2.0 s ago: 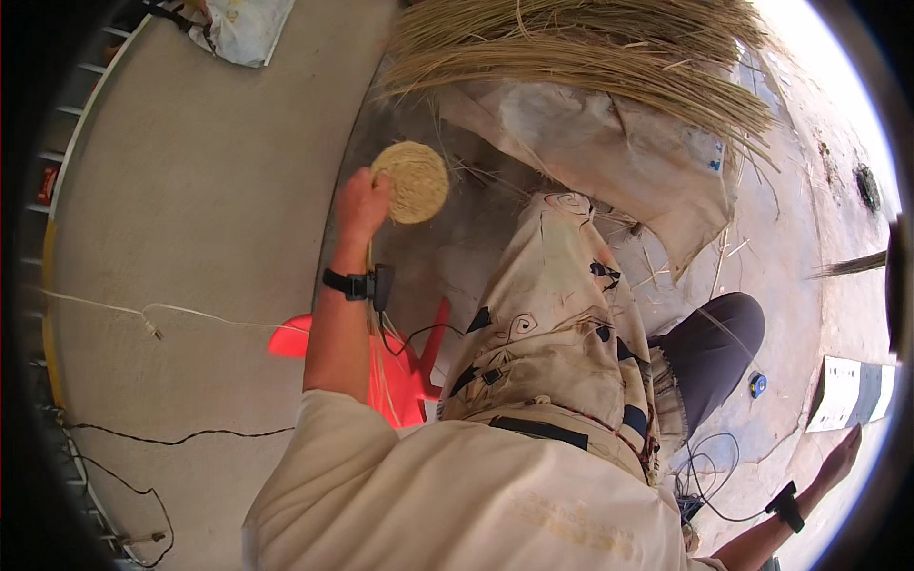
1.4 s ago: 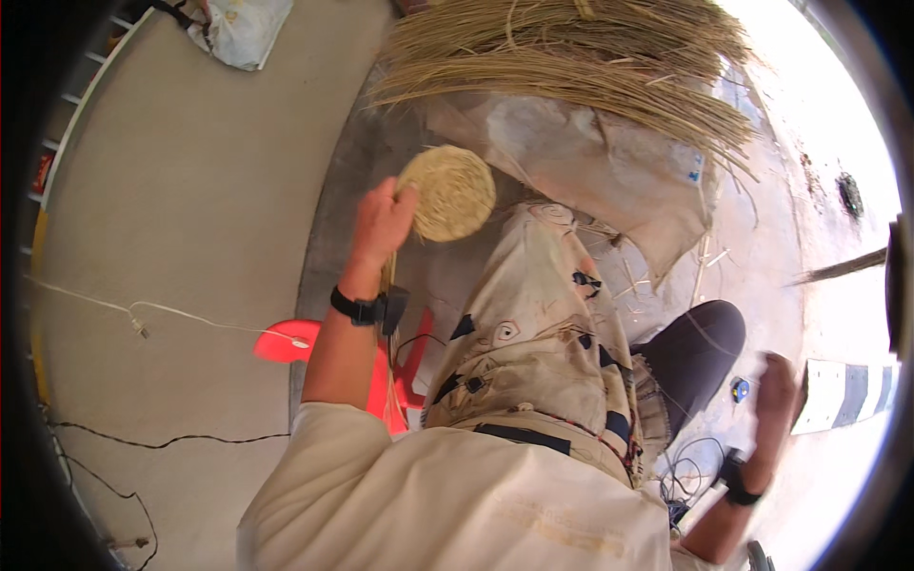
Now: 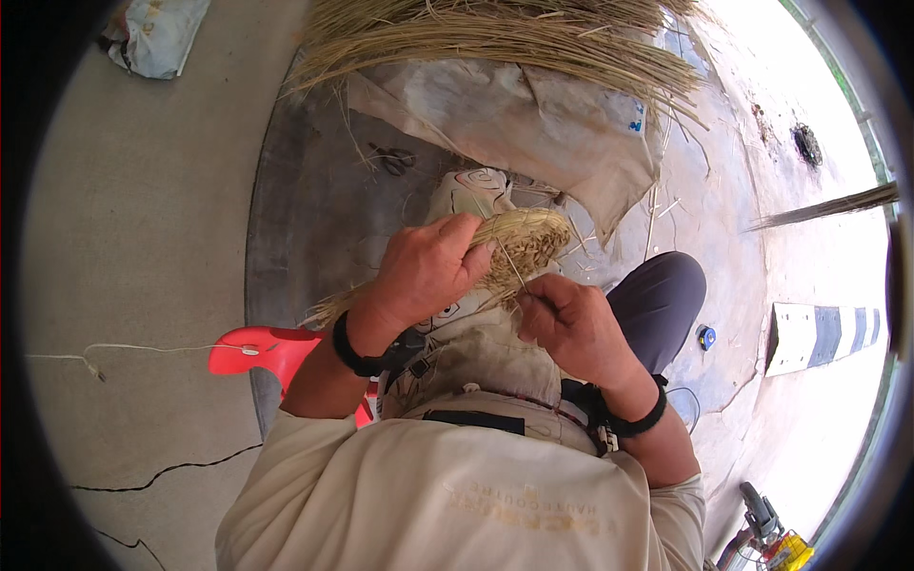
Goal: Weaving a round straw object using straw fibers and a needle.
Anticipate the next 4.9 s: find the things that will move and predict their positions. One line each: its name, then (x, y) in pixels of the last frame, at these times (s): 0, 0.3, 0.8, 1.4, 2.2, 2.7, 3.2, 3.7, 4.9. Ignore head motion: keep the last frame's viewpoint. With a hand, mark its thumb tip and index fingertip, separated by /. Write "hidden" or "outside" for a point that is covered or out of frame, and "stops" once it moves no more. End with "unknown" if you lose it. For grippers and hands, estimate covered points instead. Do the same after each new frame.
round woven straw disc: (520, 248) (529, 269) (553, 295) (297, 199) (528, 326) (530, 330) (525, 328) (530, 332) (512, 247)
long metal needle with thread: (514, 271) (526, 289) (551, 265) (549, 267) (546, 270) (558, 275) (568, 278) (591, 317) hidden
left hand: (486, 245)/(477, 227) (508, 277)/(496, 265) (516, 298)/(522, 279) (279, 192)/(268, 187) (513, 298)/(536, 268) (524, 297)/(549, 274) (512, 296)/(531, 272) (500, 300)/(512, 281) (482, 223)/(472, 219)
right hand: (524, 298)/(527, 310) (557, 260)/(568, 259) (567, 232)/(561, 225) (831, 339)/(828, 338) (566, 298)/(544, 261) (657, 239)/(622, 250) (591, 288)/(586, 300) (604, 312)/(593, 328) (720, 333)/(726, 308)

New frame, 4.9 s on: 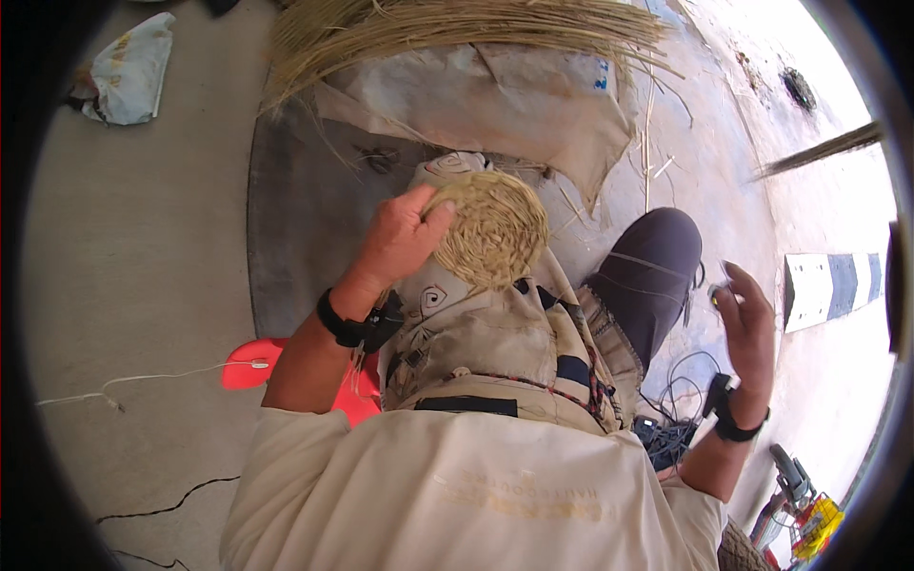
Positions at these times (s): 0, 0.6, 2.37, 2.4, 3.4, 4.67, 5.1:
round woven straw disc: (487, 228) (422, 180) (534, 229) (541, 235) (381, 195) (532, 308) (537, 311)
long metal needle with thread: hidden hidden (504, 243) (490, 199) (648, 261) (595, 291) (559, 238)
left hand: (452, 209)/(444, 206) (376, 176)/(375, 173) (480, 230)/(472, 207) (484, 233)/(478, 210) (351, 192)/(347, 165) (523, 272)/(547, 247) (531, 274)/(549, 252)
right hand: (723, 293)/(728, 265) (755, 296)/(747, 281) (509, 270)/(512, 285) (508, 266)/(511, 280) (704, 283)/(701, 259) (604, 290)/(593, 302) (588, 224)/(576, 232)

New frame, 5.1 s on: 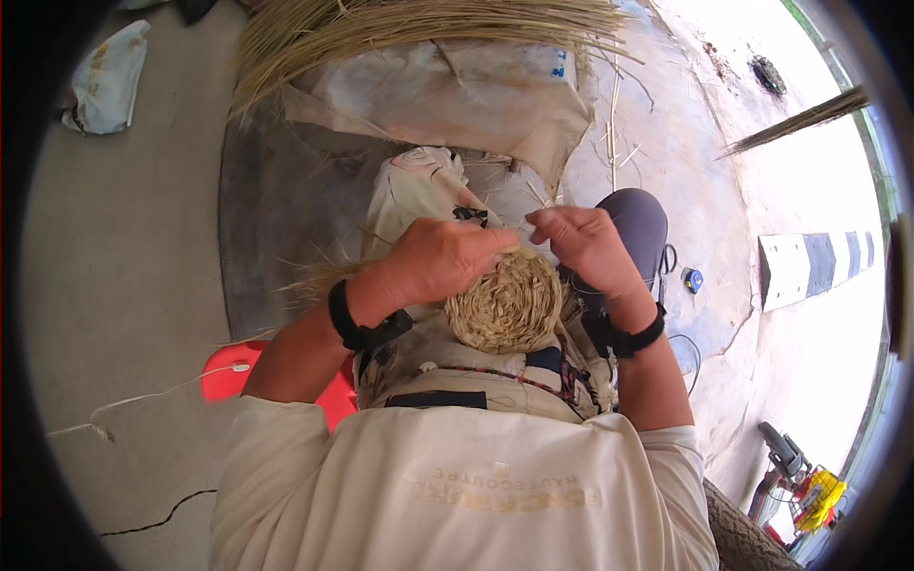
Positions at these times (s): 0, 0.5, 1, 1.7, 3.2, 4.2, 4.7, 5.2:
round woven straw disc: (503, 300) (495, 302) (510, 297) (511, 297) (572, 175) (537, 282) (534, 286) (566, 270)
long metal needle with thread: (520, 226) (491, 260) (514, 256) (524, 255) hidden hidden hidden hidden
small bunch of straw fibers: hidden hidden hidden (477, 34) outside (395, 263) (404, 253) (404, 247)
left hand: (494, 263)/(511, 240) (469, 93)/(475, 73) (517, 39)/(521, 38) (510, 39)/(501, 23) (253, 12)/outside (486, 278)/(491, 243) (483, 261)/(486, 256) (468, 248)/(472, 244)
right hand: (549, 209)/(538, 219) (503, 265)/(508, 249) (520, 264)/(525, 247) (523, 263)/(532, 254) (606, 140)/(608, 163) (565, 240)/(578, 235) (564, 247)/(577, 255) (607, 232)/(613, 233)

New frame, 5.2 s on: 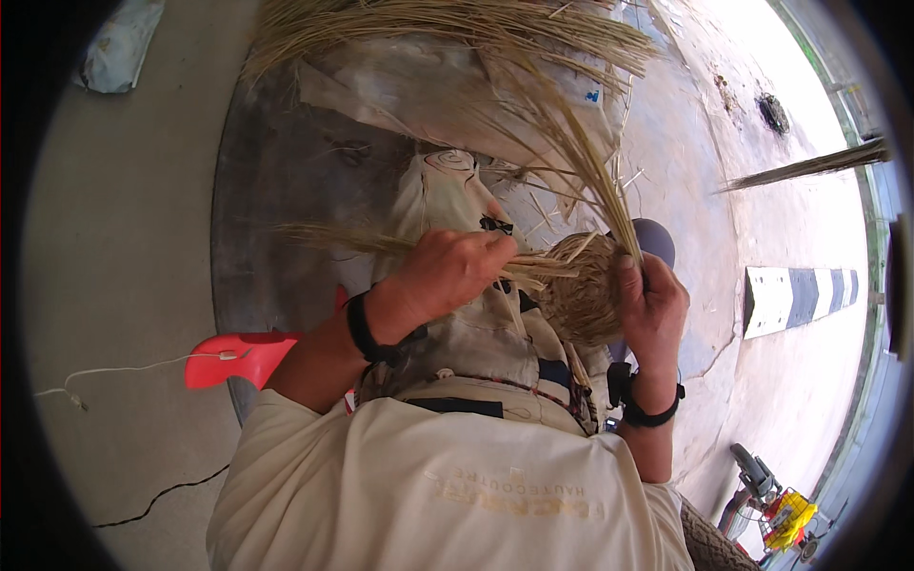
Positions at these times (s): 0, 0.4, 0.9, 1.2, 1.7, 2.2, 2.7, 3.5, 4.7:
round woven straw disc: (583, 288) (543, 296) (532, 308) (530, 311) (526, 310) (533, 316) (528, 317) (526, 311) (528, 321)
long metal needle with thread: hidden (553, 272) (564, 259) (571, 251) (568, 249) (565, 246) (537, 242) hidden (543, 247)
small bunch of straw fibers: (426, 250) (425, 267) (413, 261) (410, 258) (426, 254) (424, 276) (411, 271) (379, 227) (423, 230)
left hand: (490, 257)/(496, 254) (498, 260)/(501, 251) (515, 271)/(509, 232) (518, 269)/(527, 230) (505, 256)/(511, 231) (513, 287)/(506, 262) (520, 295)/(497, 261) (512, 265)/(497, 250) (449, 291)/(442, 253)
right hand: (626, 257)/(629, 257) (565, 281)/(578, 265) (574, 263)/(579, 264) (564, 258)/(570, 269) (562, 257)/(569, 273) (558, 258)/(565, 265) (539, 250)/(547, 248) (550, 237)/(538, 255) (538, 277)/(542, 263)

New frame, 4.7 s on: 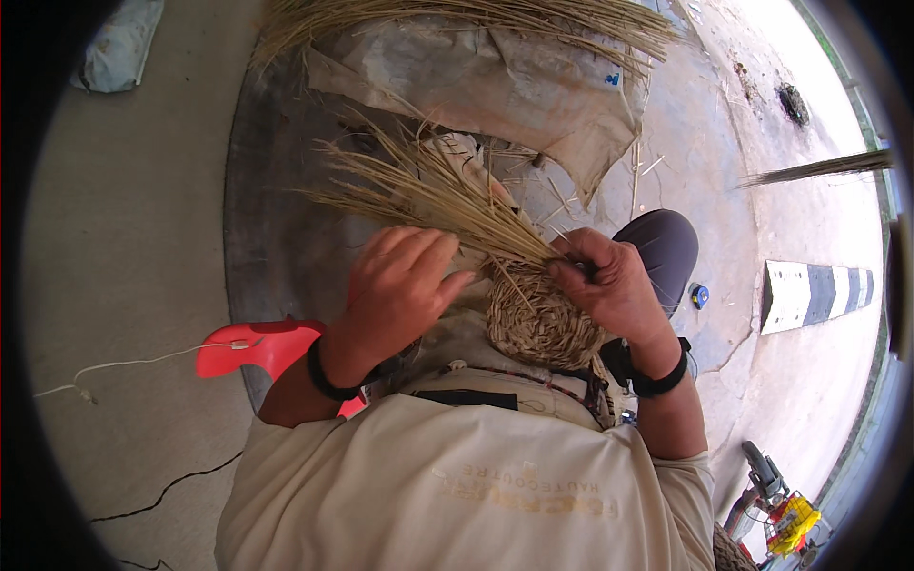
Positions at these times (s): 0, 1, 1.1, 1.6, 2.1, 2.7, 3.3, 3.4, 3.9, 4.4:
round woven straw disc: (544, 314) (541, 317) (542, 318) (548, 312) (553, 292) (320, 94) (504, 217) (510, 219) (527, 214) (534, 216)
long metal needle with thread: (561, 237) hidden hidden (651, 157) (460, 379) (474, 309) (489, 232) (488, 232) (498, 226) (503, 224)
small bunch of straw fibers: (436, 218) (381, 242) (386, 257) (407, 270) hidden hidden hidden hidden hidden hidden
left hand: (463, 282)/(455, 242) (513, 280)/(508, 259) (513, 280)/(513, 259) (522, 281)/(535, 257) (522, 277)/(533, 253) (271, 98)/(259, 103) (450, 200)/(440, 180) (455, 205)/(444, 184) (473, 212)/(459, 187) (480, 216)/(473, 185)
right hand: (556, 268)/(559, 254) (543, 284)/(549, 257) (547, 285)/(551, 257) (622, 195)/(606, 189) (493, 374)/(474, 359) (746, 273)/(740, 255) (509, 269)/(508, 258) (508, 268)/(507, 256) (511, 258)/(511, 249) (503, 263)/(507, 266)

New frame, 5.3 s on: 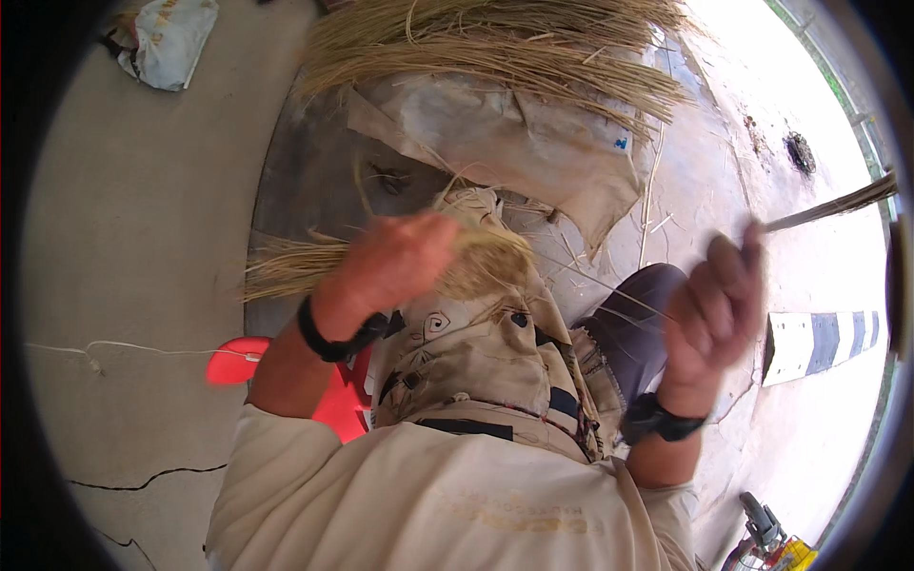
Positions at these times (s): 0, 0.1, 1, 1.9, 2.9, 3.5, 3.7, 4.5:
round woven straw disc: (478, 263) (416, 228) (313, 227) (518, 349) (543, 328) (501, 300) (447, 241) (520, 288)
long metal needle with thread: (751, 207) (824, 280) hidden (631, 217) (447, 440) (647, 302) (630, 300) (512, 285)
left hand: (447, 252)/(443, 240) (383, 217)/(381, 197) (285, 215)/(276, 210) (519, 321)/(540, 295) (506, 322)/(517, 294) (472, 270)/(454, 265) (415, 219)/(399, 220) (481, 265)/(472, 251)
right hand: (748, 259)/(742, 223) (799, 308)/(803, 263) (838, 369)/(841, 359) (623, 235)/(595, 244) (501, 377)/(491, 366) (700, 353)/(685, 336) (788, 352)/(782, 355) (524, 316)/(527, 308)

